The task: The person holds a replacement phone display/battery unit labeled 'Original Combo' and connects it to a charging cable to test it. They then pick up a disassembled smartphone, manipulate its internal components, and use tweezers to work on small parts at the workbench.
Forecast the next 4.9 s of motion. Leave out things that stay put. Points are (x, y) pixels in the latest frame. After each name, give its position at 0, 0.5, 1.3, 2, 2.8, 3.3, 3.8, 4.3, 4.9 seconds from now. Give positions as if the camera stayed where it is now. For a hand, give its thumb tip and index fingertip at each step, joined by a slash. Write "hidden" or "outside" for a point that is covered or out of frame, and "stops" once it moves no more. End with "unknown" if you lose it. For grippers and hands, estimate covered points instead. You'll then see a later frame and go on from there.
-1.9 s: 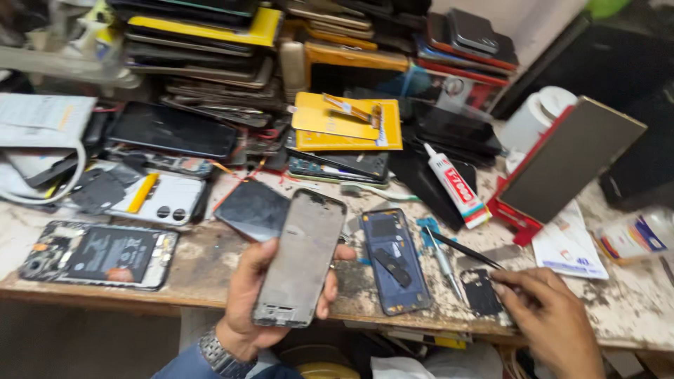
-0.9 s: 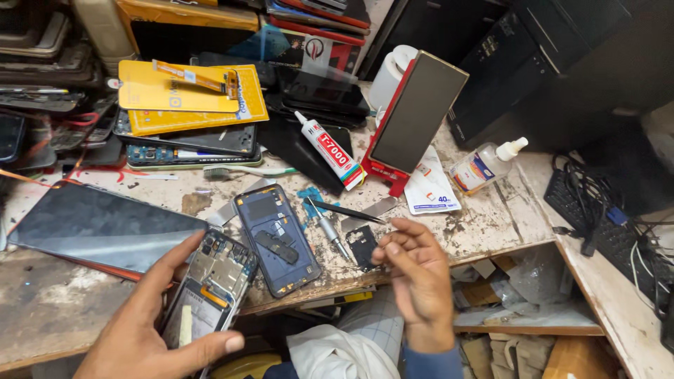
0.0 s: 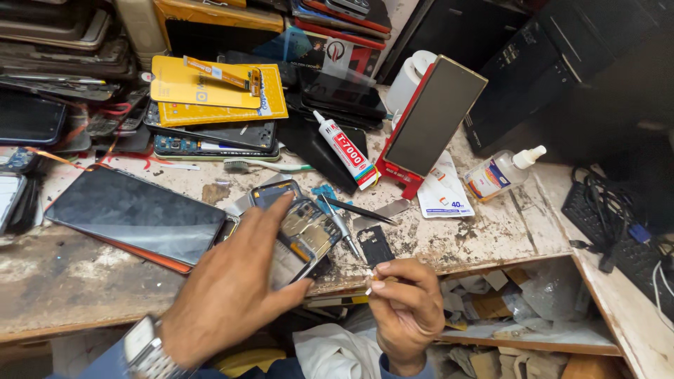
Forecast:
disassembled smartphone: (295, 242) (299, 237) (297, 243) (281, 245) stops
tiny flex cable component: (371, 282) (364, 287) (358, 288) (321, 289) (318, 283) (314, 284) (310, 281) (312, 284) (304, 283)
left hand: (302, 285)/(281, 187) (311, 267)/(291, 199) (310, 272)/(291, 196) (305, 293)/(309, 292) (305, 299)/(307, 284) (305, 301)/(302, 287) (304, 300)/(296, 291) (304, 302)/(295, 291) (293, 293)/(294, 293)
right hand: (366, 284)/(380, 285) (364, 292)/(375, 288) (356, 288)/(365, 285) (329, 296)/(334, 290) (320, 297)/(327, 286) (316, 300)/(325, 290) (313, 302)/(320, 292) (310, 303)/(315, 294) (310, 293)/(320, 278)

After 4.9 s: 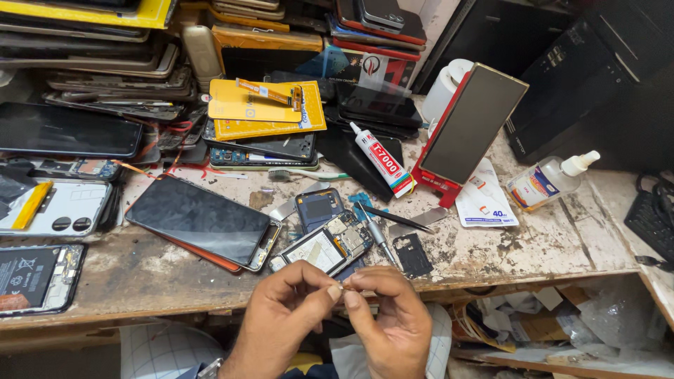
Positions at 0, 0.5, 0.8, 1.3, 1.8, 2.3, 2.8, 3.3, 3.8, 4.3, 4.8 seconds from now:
black tweezers: (398, 219) (398, 219) (398, 219) (398, 219) (396, 219) (458, 227) (380, 306) (359, 308) (369, 311) (359, 318) (350, 321)
tiny flex cable component: (343, 286) (341, 287) (342, 284) (329, 293) (308, 280) (295, 263) (305, 263) (315, 269) (320, 273) (310, 273) (314, 281)
left hand: (333, 295)/(333, 295) (332, 298)/(330, 301) (331, 296)/(334, 299) (320, 310)/(319, 311) (295, 282)/(301, 284) (284, 264)/(292, 270) (292, 265)/(303, 267) (302, 271)/(312, 272) (308, 286)/(312, 278) (300, 278)/(310, 278) (306, 288)/(310, 280)
right hand: (349, 296)/(359, 282) (349, 295)/(356, 280) (352, 293)/(355, 281) (358, 285)/(356, 273) (420, 233)/(418, 221) (439, 220)/(441, 211) (343, 288)/(352, 281) (321, 286)/(335, 274) (326, 283)/(338, 272) (333, 297)/(341, 290) (327, 303)/(339, 297)

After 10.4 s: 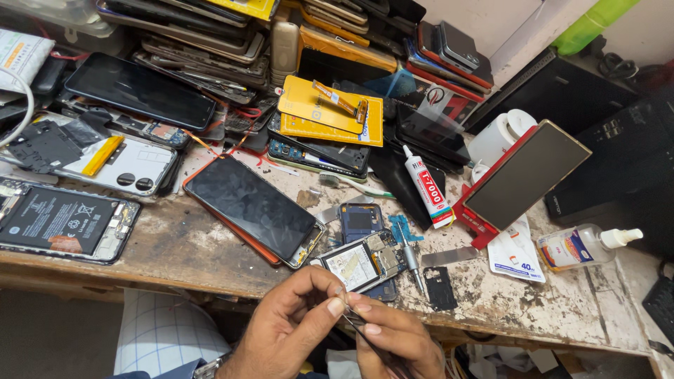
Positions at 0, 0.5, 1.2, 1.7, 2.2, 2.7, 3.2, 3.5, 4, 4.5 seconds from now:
black tweezers: (383, 353) (386, 353) (386, 356) (385, 356) (396, 348) (410, 346) (405, 347) (411, 342) (514, 287) (468, 267)
left hand: (335, 307)/(340, 302) (337, 306)/(341, 304) (336, 304)/(340, 301) (333, 308)/(337, 302) (333, 306)/(334, 303) (337, 305)/(337, 304) (334, 298)/(337, 297) (336, 298)/(339, 298) (321, 303)/(321, 299) (331, 291)/(335, 287)
right hand: (357, 329)/(371, 326) (359, 328)/(372, 327) (356, 328)/(367, 327) (356, 332)/(369, 329) (362, 321)/(372, 319) (363, 324)/(375, 318) (369, 326)/(376, 312) (378, 323)/(385, 314) (500, 279)/(507, 273) (493, 272)/(491, 260)

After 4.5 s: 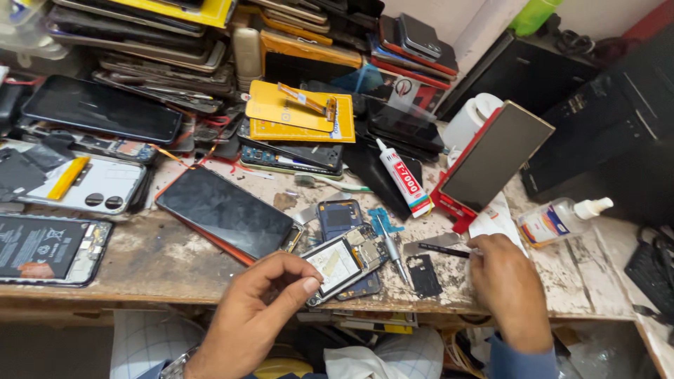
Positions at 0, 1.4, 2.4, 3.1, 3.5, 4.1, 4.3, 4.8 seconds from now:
disassembled smartphone: (339, 264) (339, 264) (345, 259) (343, 263) (343, 271) (332, 276) (331, 278) (327, 303)
tiny flex cable component: (320, 285) (373, 350) (390, 259) (393, 260) (396, 265) (380, 277) (379, 279) (390, 314)
left hand: (311, 287)/(316, 283) (364, 360)/(365, 362) (341, 295)/(340, 227) (349, 271)/(339, 234) (352, 274)/(342, 238) (340, 281)/(333, 239) (338, 282)/(343, 221) (336, 299)/(344, 262)
right hand: (474, 253)/(471, 242) (379, 362)/(382, 347) (396, 261)/(395, 257) (398, 263)/(397, 259) (405, 273)/(403, 268) (387, 281)/(387, 272) (388, 283)/(387, 275) (394, 312)/(398, 307)

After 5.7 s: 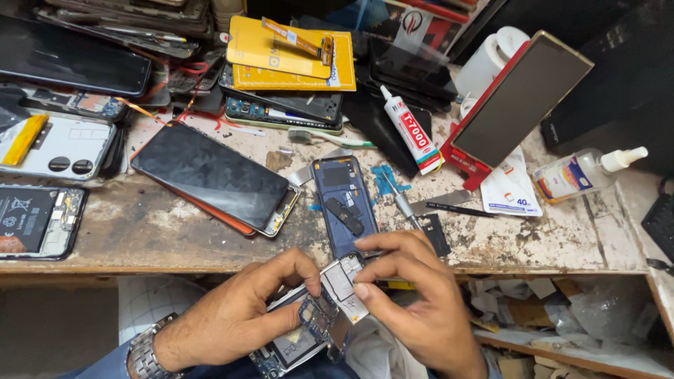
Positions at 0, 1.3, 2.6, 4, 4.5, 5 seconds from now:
disassembled smartphone: (311, 319) (313, 321) (307, 349) (296, 310) (290, 322) (289, 352)
black tweezers: (459, 210) (459, 210) (459, 210) (459, 210) (465, 211) (482, 289)
tiny flex cable component: (355, 282) (347, 259) (330, 286) hidden hidden hidden
left hand: (311, 311)/(313, 293) (309, 313)/(318, 291) (305, 338)/(319, 314) (287, 312)/(292, 297) (281, 323)/(293, 307) (259, 377)/(276, 365)
right hand: (362, 293)/(366, 280) (358, 266)/(364, 259) (335, 295)/(343, 276) (429, 236)/(430, 228) (484, 222)/(486, 212) (455, 297)/(452, 285)

